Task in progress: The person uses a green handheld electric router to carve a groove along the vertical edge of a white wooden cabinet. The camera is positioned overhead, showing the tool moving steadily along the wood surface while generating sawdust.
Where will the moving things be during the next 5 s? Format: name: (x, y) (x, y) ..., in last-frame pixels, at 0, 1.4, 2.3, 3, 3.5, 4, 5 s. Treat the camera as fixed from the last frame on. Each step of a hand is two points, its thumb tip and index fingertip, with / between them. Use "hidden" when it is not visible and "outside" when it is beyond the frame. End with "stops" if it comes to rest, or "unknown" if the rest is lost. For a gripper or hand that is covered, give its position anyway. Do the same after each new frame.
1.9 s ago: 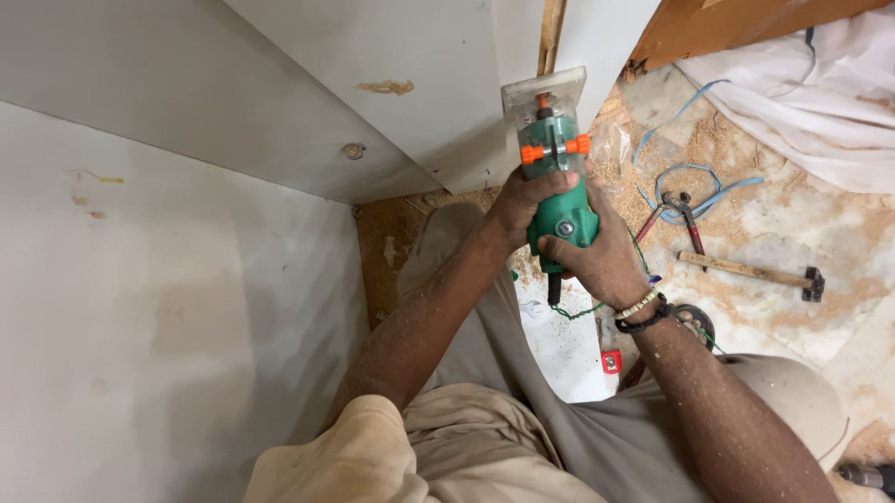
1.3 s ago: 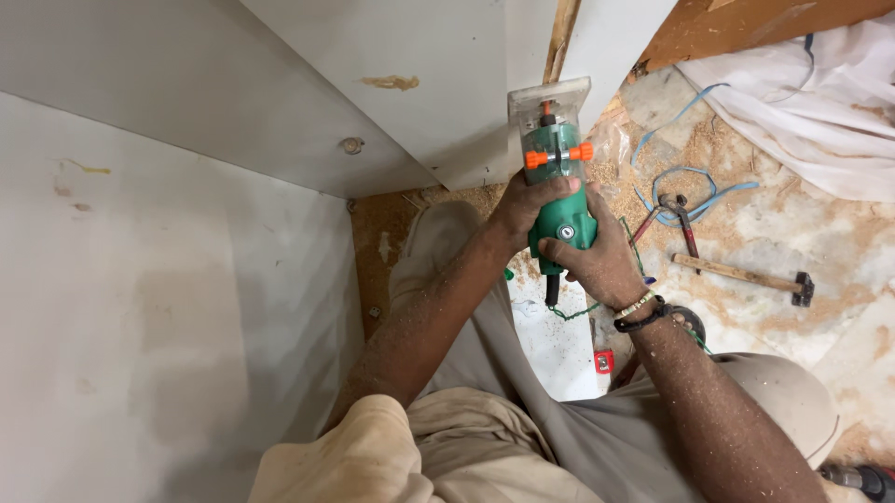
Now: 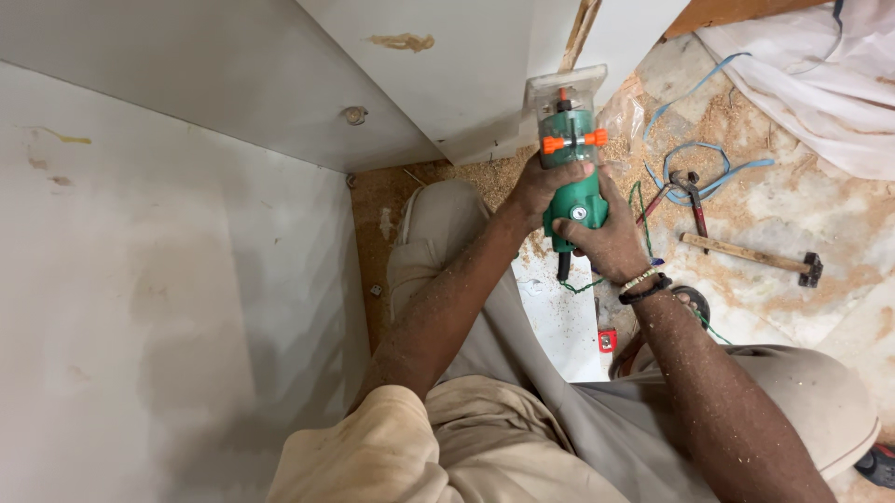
left hand: (586, 169)/(592, 152) (581, 168)/(584, 148) (582, 172)/(583, 158) (581, 179)/(578, 166) (584, 180)/(578, 167) (586, 166)/(582, 152) (596, 144)/(606, 121)
right hand: (560, 227)/(579, 172) (559, 223)/(576, 171) (558, 225)/(573, 174) (557, 230)/(569, 186) (558, 232)/(570, 187) (559, 226)/(577, 170) (578, 227)/(591, 157)

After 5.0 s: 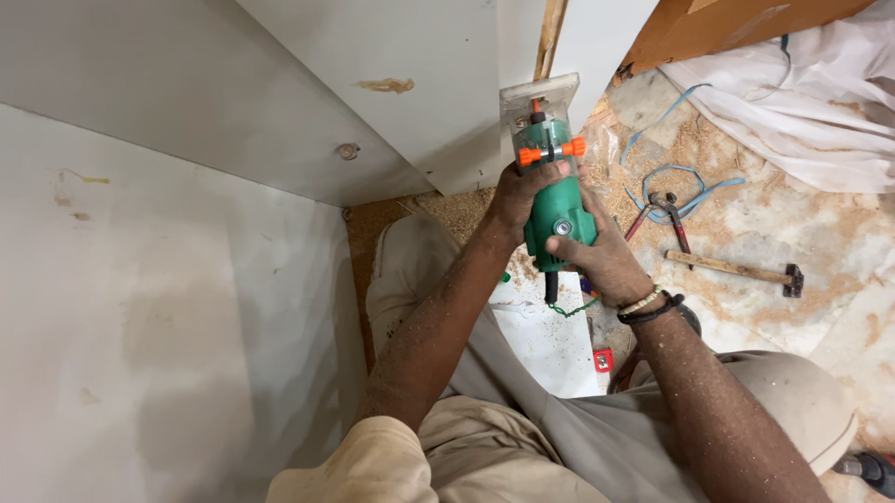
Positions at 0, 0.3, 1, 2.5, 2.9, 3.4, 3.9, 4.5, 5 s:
green handheld electric router: (552, 187) (555, 186) (561, 188) (586, 198) (585, 200) (590, 204) (572, 211) stops
left hand: (562, 169)/(571, 149) (563, 168)/(572, 153) (571, 168)/(579, 147) (594, 171)/(601, 156) (593, 176)/(600, 156) (600, 184)/(607, 169) (585, 187)/(592, 163) (579, 190)/(589, 171) (580, 191)/(595, 173)
right hand: (550, 246)/(559, 182) (548, 247)/(566, 179) (552, 249)/(573, 179) (588, 261)/(620, 183) (585, 263)/(604, 186) (584, 270)/(591, 197) (563, 277)/(587, 199) (558, 275)/(577, 205) (564, 276)/(580, 205)

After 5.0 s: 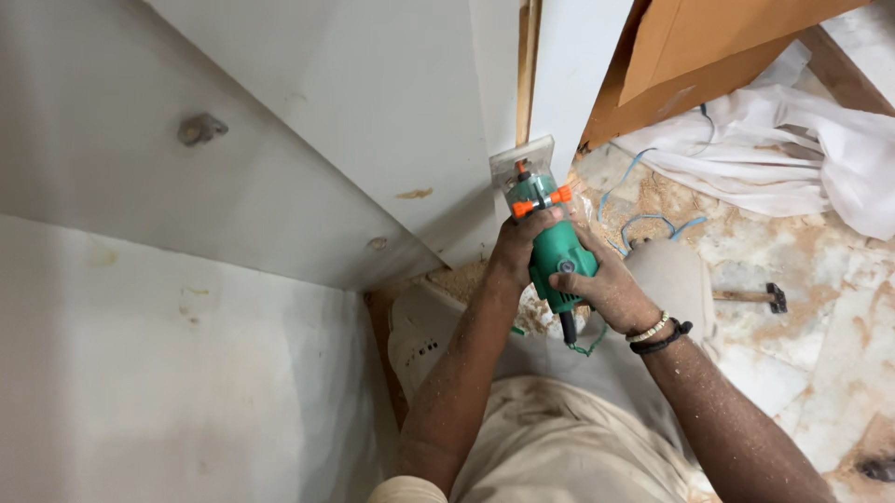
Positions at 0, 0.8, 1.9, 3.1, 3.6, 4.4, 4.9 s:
left hand: (554, 214)/(562, 201) (550, 214)/(554, 200) (552, 216)/(557, 201) (555, 209)/(561, 194) (546, 211)/(557, 192) (547, 203)/(556, 181) (551, 197)/(561, 174)
right hand: (555, 283)/(557, 227) (548, 282)/(550, 224) (550, 280)/(553, 225) (556, 280)/(557, 216) (551, 280)/(556, 211) (554, 277)/(560, 204) (555, 279)/(562, 199)

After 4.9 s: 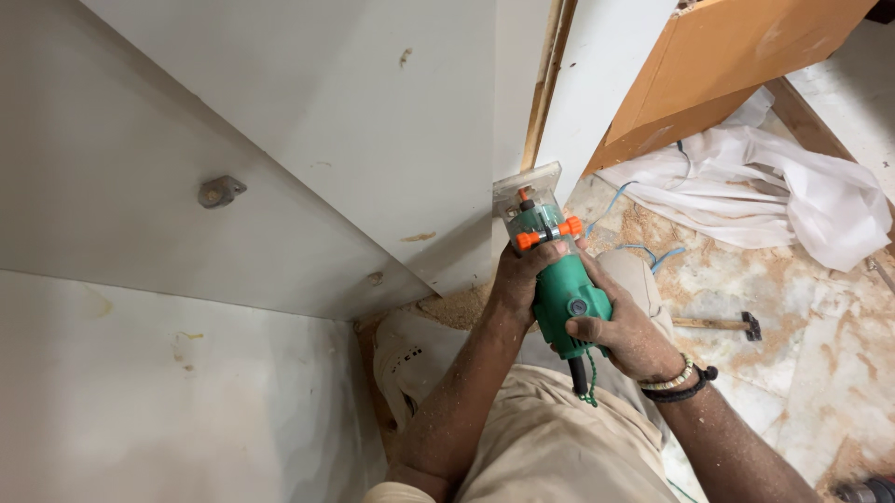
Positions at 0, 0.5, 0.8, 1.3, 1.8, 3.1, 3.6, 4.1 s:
green handheld electric router: (557, 271) (564, 271) (572, 270) (583, 263) (591, 257) (587, 203) (593, 172) (606, 142)
left hand: (559, 247)/(563, 223) (566, 246)/(566, 216) (573, 242)/(571, 209) (583, 231)/(582, 195) (590, 220)/(593, 188) (553, 152)/(612, 117) (551, 106)/(618, 68) (566, 63)/(634, 25)
right hand: (570, 328)/(566, 247) (582, 331)/(578, 245) (590, 335)/(577, 247) (602, 331)/(590, 237) (611, 325)/(601, 223) (625, 264)/(593, 185) (639, 232)/(594, 154) (658, 196)/(616, 127)

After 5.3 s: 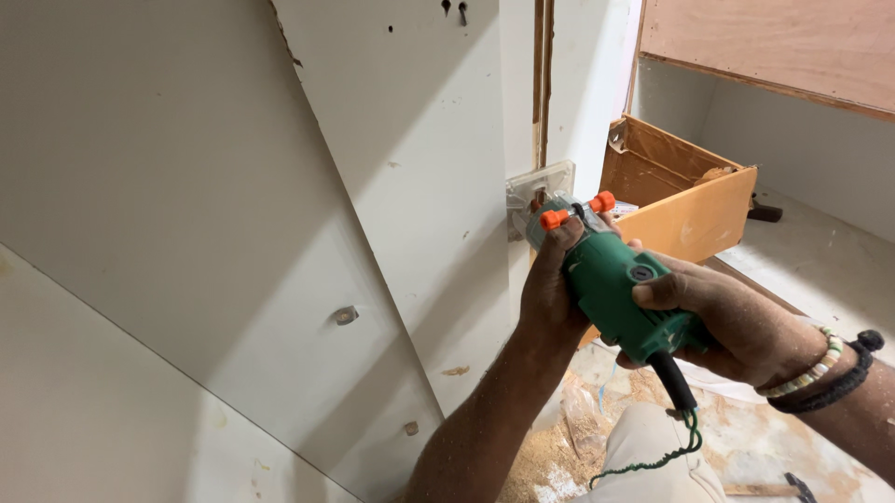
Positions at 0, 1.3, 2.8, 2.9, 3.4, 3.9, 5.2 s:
green handheld electric router: (598, 264) (588, 331) (583, 295) (582, 293) (615, 251) (624, 221) (675, 84)
left hand: (571, 222)/(602, 202) (558, 298)/(587, 275) (637, 369)/(645, 306) (650, 349)/(668, 313) (692, 291)/(705, 264) (701, 285)/(718, 230) (756, 169)/(812, 38)
right hand: (644, 287)/(603, 269) (673, 366)/(627, 329) (563, 287)/(588, 254) (569, 284)/(592, 251) (614, 216)/(636, 181) (619, 192)/(640, 154) (581, 71)/(600, 21)

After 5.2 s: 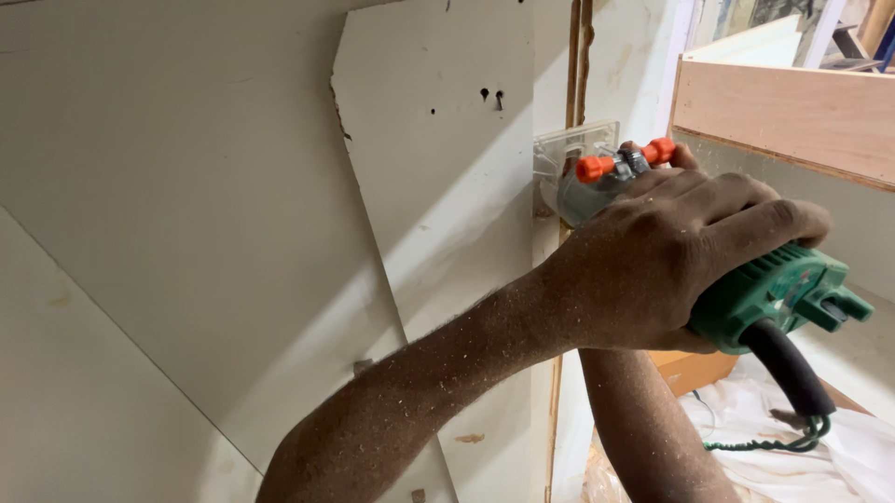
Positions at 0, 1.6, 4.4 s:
green handheld electric router: (685, 238) (675, 118) hidden
left hand: (779, 337)/(820, 226) (758, 211)/(810, 55) (725, 117)/(745, 43)
right hand: (593, 210)/(612, 163) (589, 138)/(594, 88) (629, 111)/(626, 56)

